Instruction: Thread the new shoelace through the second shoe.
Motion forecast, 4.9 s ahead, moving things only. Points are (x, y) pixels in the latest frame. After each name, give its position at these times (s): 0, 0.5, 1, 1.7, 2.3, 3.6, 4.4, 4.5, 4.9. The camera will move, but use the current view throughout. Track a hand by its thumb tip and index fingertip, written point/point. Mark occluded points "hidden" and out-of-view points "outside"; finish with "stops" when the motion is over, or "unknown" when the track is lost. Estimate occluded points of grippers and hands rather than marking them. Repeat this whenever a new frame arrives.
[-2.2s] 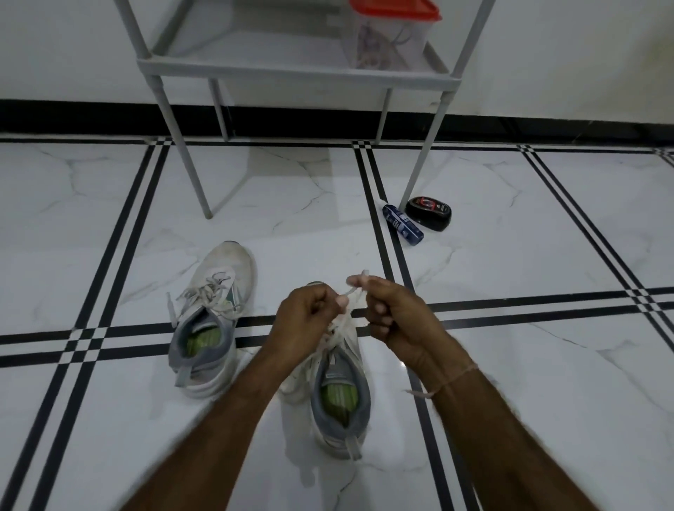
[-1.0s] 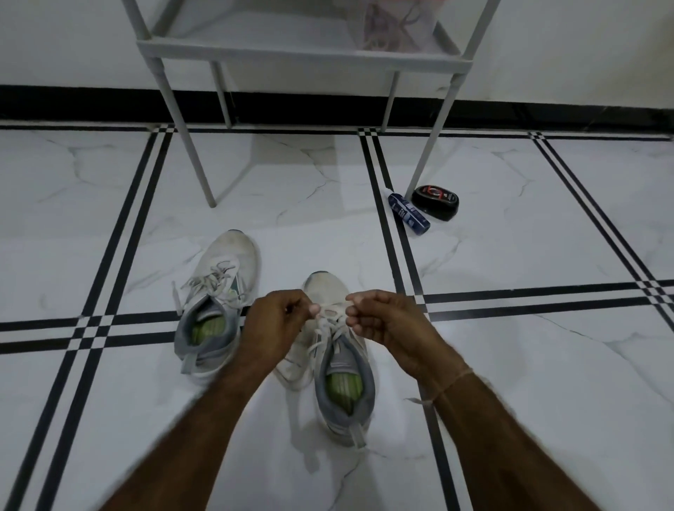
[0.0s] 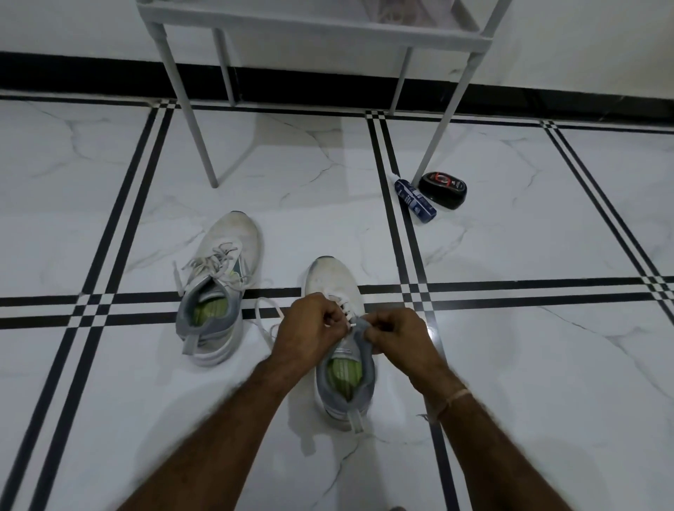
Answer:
white shoelace: (343, 314) (341, 315) (345, 317) (357, 316) (349, 316) (336, 305) (333, 312) stops
left hand: (348, 326)/(346, 327) (350, 327)/(344, 329) (345, 327)/(342, 337) (346, 335)/(342, 333) (337, 343)/(319, 309) (321, 315)/(303, 313) (317, 325)/(322, 319) stops
right hand: (364, 331)/(358, 329) (358, 328)/(353, 327) (350, 330)/(351, 329) (412, 286)/(417, 288) (426, 256)/(423, 270) (405, 295)/(403, 281) (341, 320)/(342, 318) (337, 323)/(336, 321) (326, 335)/(333, 332)

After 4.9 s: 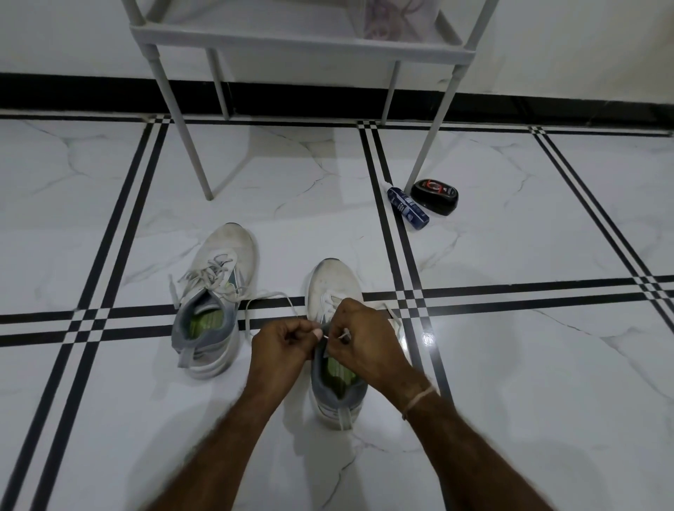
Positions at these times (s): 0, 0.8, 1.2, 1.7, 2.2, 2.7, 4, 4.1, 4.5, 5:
white shoelace: (330, 323) (330, 318) (314, 314) (316, 314) (326, 320) (330, 313) (344, 302) (352, 304) (346, 308) (346, 311)
left hand: (315, 334)/(322, 328) (309, 325)/(315, 335) (253, 282)/(265, 281) (269, 275)/(274, 284) (291, 321)/(299, 340) (316, 320)/(309, 323) (343, 286)/(336, 272) (358, 295)/(357, 290) (344, 309)/(346, 310) (354, 325)/(351, 328)
right hand: (324, 343)/(331, 340) (330, 335)/(340, 320) (342, 334)/(362, 336) (348, 332)/(366, 336) (352, 335)/(366, 340) (340, 310)/(346, 302) (359, 294)/(358, 295) (356, 297)/(354, 298) (357, 310)/(357, 305) (364, 325)/(362, 324)

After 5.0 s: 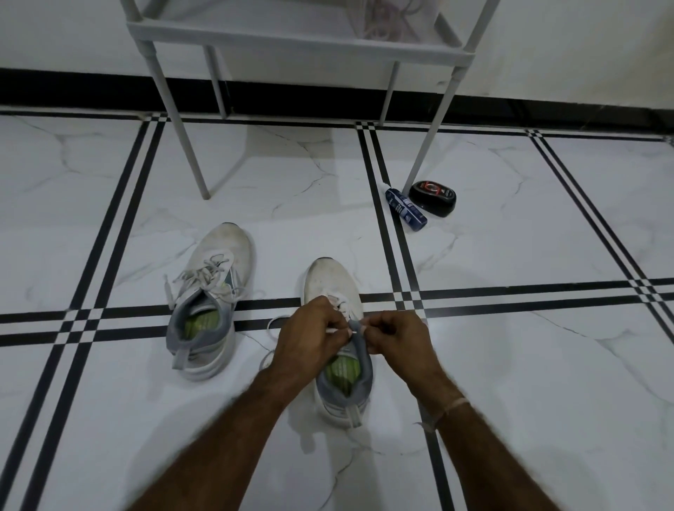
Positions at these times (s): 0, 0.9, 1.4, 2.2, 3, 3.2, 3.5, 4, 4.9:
white shoelace: (342, 314) (355, 327) (340, 327) (333, 316) (331, 310) (335, 319) (341, 304) (342, 299) (338, 307)
left hand: (351, 328)/(347, 331) (344, 334)/(338, 338) (336, 339)/(325, 322) (315, 326)/(312, 341) (328, 313)/(320, 333) (313, 311)/(317, 313) (349, 302)/(355, 320) (348, 313)/(350, 324) (338, 307)/(341, 325)
right hand: (361, 328)/(359, 328) (398, 288)/(394, 297) (371, 306)/(376, 310) (361, 321)/(353, 331) (337, 316)/(354, 346) (356, 312)/(349, 328) (345, 285)/(337, 296) (342, 293)/(345, 309) (345, 318)/(352, 317)

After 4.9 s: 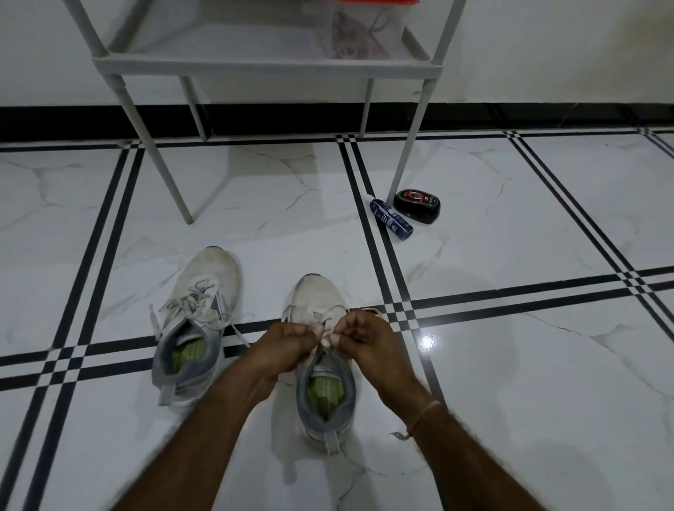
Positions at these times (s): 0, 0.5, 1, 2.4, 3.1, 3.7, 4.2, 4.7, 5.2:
white shoelace: (325, 327) (338, 327) (332, 328) (321, 341) (323, 336) (322, 334) (327, 339) (338, 280) (343, 190)
left hand: (325, 327)/(329, 345) (318, 322)/(324, 340) (322, 323)/(328, 334) (264, 349)/(277, 354) (302, 331)/(296, 371) (289, 333)/(296, 335) (295, 294)/(314, 302) (313, 166)/(340, 174) (352, 35)/(357, 18)
right hand: (333, 338)/(339, 336) (380, 291)/(392, 310) (325, 344)/(337, 349) (360, 331)/(365, 343) (355, 322)/(363, 356) (365, 322)/(355, 328) (362, 284)/(347, 291) (382, 157)/(356, 170) (384, 17)/(368, 28)

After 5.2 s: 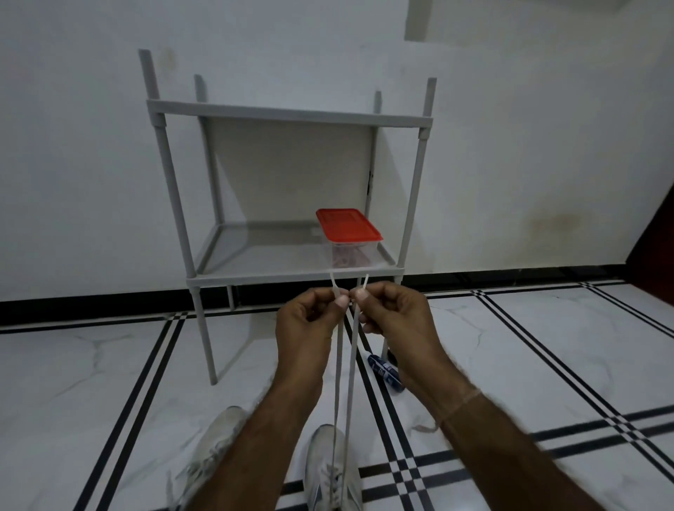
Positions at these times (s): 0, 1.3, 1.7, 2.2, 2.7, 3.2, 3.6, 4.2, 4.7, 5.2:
white shoelace: (344, 374) (331, 452) (323, 475) (324, 488) (333, 495) (332, 490) (332, 489) (334, 506) stops
left hand: (345, 300)/(347, 293) (324, 404)/(339, 413) (294, 468)/(270, 460) outside (310, 499)/(325, 503) (325, 491)/(331, 484) (338, 495)/(334, 491) (318, 485)/(331, 494) (337, 502)/(336, 502) (326, 500)/(330, 508)
right hand: (359, 292)/(352, 294) (346, 433)/(349, 430) (360, 478)/(361, 472) (349, 510)/outside (355, 505)/outside (342, 481)/(332, 484) (342, 490)/(334, 498) (345, 484)/(341, 500) (341, 482)/(340, 505) outside

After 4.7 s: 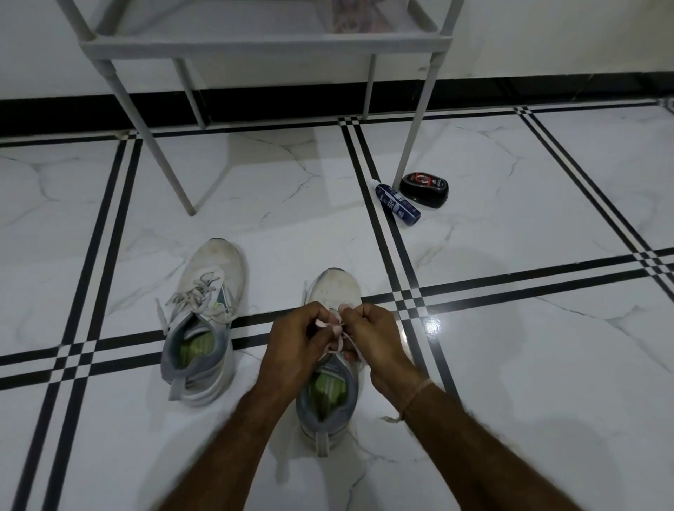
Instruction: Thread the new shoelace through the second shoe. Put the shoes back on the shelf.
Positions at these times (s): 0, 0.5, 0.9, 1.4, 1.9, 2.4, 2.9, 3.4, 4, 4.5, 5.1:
white sneaker with green insole: (330, 361) (330, 361) (330, 361) (330, 361) (330, 361) (323, 358) (322, 345) (314, 346) (298, 314) (254, 305) (242, 292)
white sneaker with green insole: (204, 321) (204, 321) (204, 321) (204, 321) (204, 321) (204, 321) (204, 321) (204, 321) (204, 321) (193, 318) (215, 306)
white shoelace: (336, 331) (327, 330) (327, 335) (326, 334) (326, 322) (325, 333) (320, 324) (310, 324) (269, 290) stops
left hand: (339, 326)/(338, 326) (328, 323)/(332, 330) (328, 318)/(338, 336) (302, 317)/(311, 330) (311, 302)/(325, 316) (303, 307)/(319, 324) (283, 307)/(296, 319) (276, 320)/(286, 324) (306, 304)/(299, 316) (198, 315)/(198, 337) (231, 310)/(233, 320)
right hand: (344, 307)/(342, 326) (335, 336)/(336, 336) (347, 323)/(344, 324) (359, 338)/(363, 342) (360, 316)/(352, 330) (359, 321)/(355, 338) (359, 317)/(363, 334) (348, 324)/(342, 339) (315, 324)/(337, 294) (289, 306)/(296, 308) (300, 291)/(309, 286)

